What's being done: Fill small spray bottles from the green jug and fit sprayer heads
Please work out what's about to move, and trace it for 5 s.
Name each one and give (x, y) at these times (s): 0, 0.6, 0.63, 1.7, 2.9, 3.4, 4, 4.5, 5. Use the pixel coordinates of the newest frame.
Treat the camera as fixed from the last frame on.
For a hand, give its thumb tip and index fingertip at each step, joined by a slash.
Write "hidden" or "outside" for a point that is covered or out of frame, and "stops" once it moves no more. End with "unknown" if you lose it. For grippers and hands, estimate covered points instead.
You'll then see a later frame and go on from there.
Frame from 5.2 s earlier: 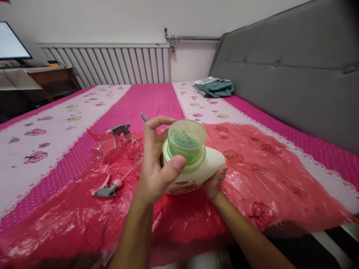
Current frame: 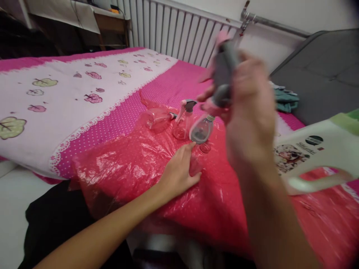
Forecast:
grey and pink sprayer head: hidden (323, 77) (312, 84) (213, 128) (211, 134) (212, 138) (224, 140) (226, 140) (223, 143)
right hand: (233, 58)/(212, 62) (322, 69)/(320, 68) (304, 77)/(302, 75) (211, 133)/(195, 135) (205, 140)/(194, 142) (203, 142)/(200, 144) (200, 145)/(201, 142) (209, 149)/(203, 142) (195, 147)/(208, 142)

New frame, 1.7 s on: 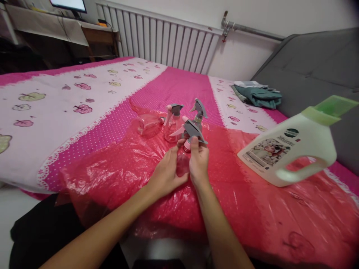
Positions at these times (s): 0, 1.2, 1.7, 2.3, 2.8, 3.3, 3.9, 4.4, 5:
grey and pink sprayer head: (192, 131) (195, 135) (197, 136) (201, 138) (202, 139) (203, 142) (195, 135) (193, 137) (196, 136)
left hand: (187, 173)/(184, 144) (189, 173)/(187, 147) (192, 175)/(190, 148) (194, 174)/(190, 147) (196, 176)/(191, 147) (192, 175)/(193, 151) (192, 175)/(190, 148) stops
right hand: (197, 135)/(184, 138) (192, 142)/(184, 145) (191, 144)/(189, 146) (188, 147)/(189, 144) (196, 150)/(191, 144) (184, 149)/(197, 144) (195, 150)/(186, 148) (193, 150)/(191, 145) (192, 152)/(199, 145)

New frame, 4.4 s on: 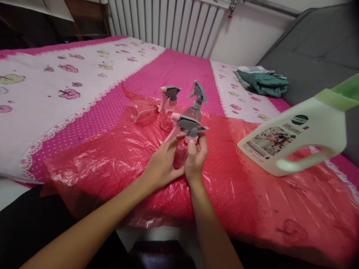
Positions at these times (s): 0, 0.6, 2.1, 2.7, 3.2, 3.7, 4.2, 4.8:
grey and pink sprayer head: (189, 125) (192, 124) (196, 124) (198, 126) (196, 122) (187, 119) (183, 124) (187, 111)
small clear pink bottle: (180, 155) (181, 155) (180, 155) (181, 156) (180, 155) (180, 154) (187, 153) (193, 147)
left hand: (188, 165)/(187, 135) (189, 165)/(187, 137) (188, 165)/(187, 136) (190, 166)/(187, 136) (185, 164)/(184, 136) (191, 129)/(193, 124) (186, 133)/(188, 136) (198, 124)/(189, 125)
right hand: (189, 139)/(188, 133) (188, 141)/(195, 134) (189, 138)/(196, 136) (191, 141)/(189, 135) (193, 139)/(186, 133) (188, 134)/(180, 128) (208, 160)/(207, 146) (245, 161)/(238, 156)

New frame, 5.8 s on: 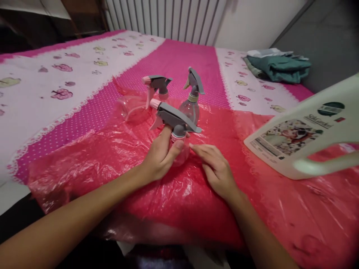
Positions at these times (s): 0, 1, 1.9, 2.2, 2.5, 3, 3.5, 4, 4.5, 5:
grey and pink sprayer head: (174, 119) (179, 116) (189, 124) (190, 126) (195, 124) (194, 128) (193, 124) (188, 125) (192, 133) (192, 134)
small clear pink bottle: (180, 152) (191, 162) (195, 170) stops
left hand: (183, 142)/(185, 133) (192, 146)/(191, 129) (198, 153)/(197, 141) (194, 150)/(198, 138) (199, 148)/(200, 136) (203, 151)/(201, 139) (205, 148)/(204, 138) (206, 147)/(210, 142) (205, 146)/(208, 147) (198, 148)/(208, 147)
right hand: (204, 159)/(188, 147) (237, 179)/(228, 185) (196, 184)/(204, 161) (195, 184)/(203, 161) (195, 183)/(205, 158) stops

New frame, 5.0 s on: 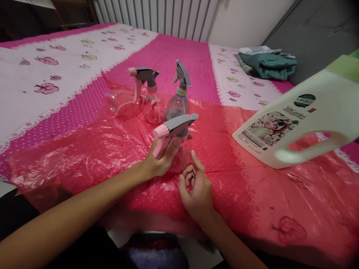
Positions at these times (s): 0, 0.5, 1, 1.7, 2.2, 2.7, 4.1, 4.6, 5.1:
grey and pink sprayer head: (177, 126) (182, 130) (185, 132) (191, 125) (192, 132) (193, 124) (192, 119) (193, 118) (186, 113)
left hand: (181, 138)/(193, 139) (187, 144)/(184, 125) (178, 150)/(190, 123) (189, 141)/(181, 126) (183, 145)/(190, 128) (185, 145)/(184, 128) (186, 142)/(182, 127) (188, 144)/(190, 124) (180, 137)/(181, 125)

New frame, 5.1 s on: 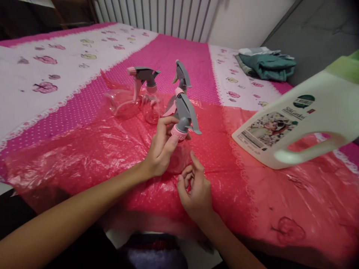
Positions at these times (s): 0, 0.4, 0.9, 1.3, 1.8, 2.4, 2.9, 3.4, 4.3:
grey and pink sprayer head: (185, 113) (184, 110) (186, 112) (184, 110) (183, 111) (186, 113) (184, 113) (182, 113) (175, 121)
left hand: (179, 138)/(181, 125) (186, 143)/(181, 125) (179, 140)/(185, 125) (183, 141)/(183, 125) (187, 144)/(179, 126) (185, 145)/(185, 122) (185, 144)/(183, 126) (189, 147)/(182, 129) (189, 145)/(190, 137)

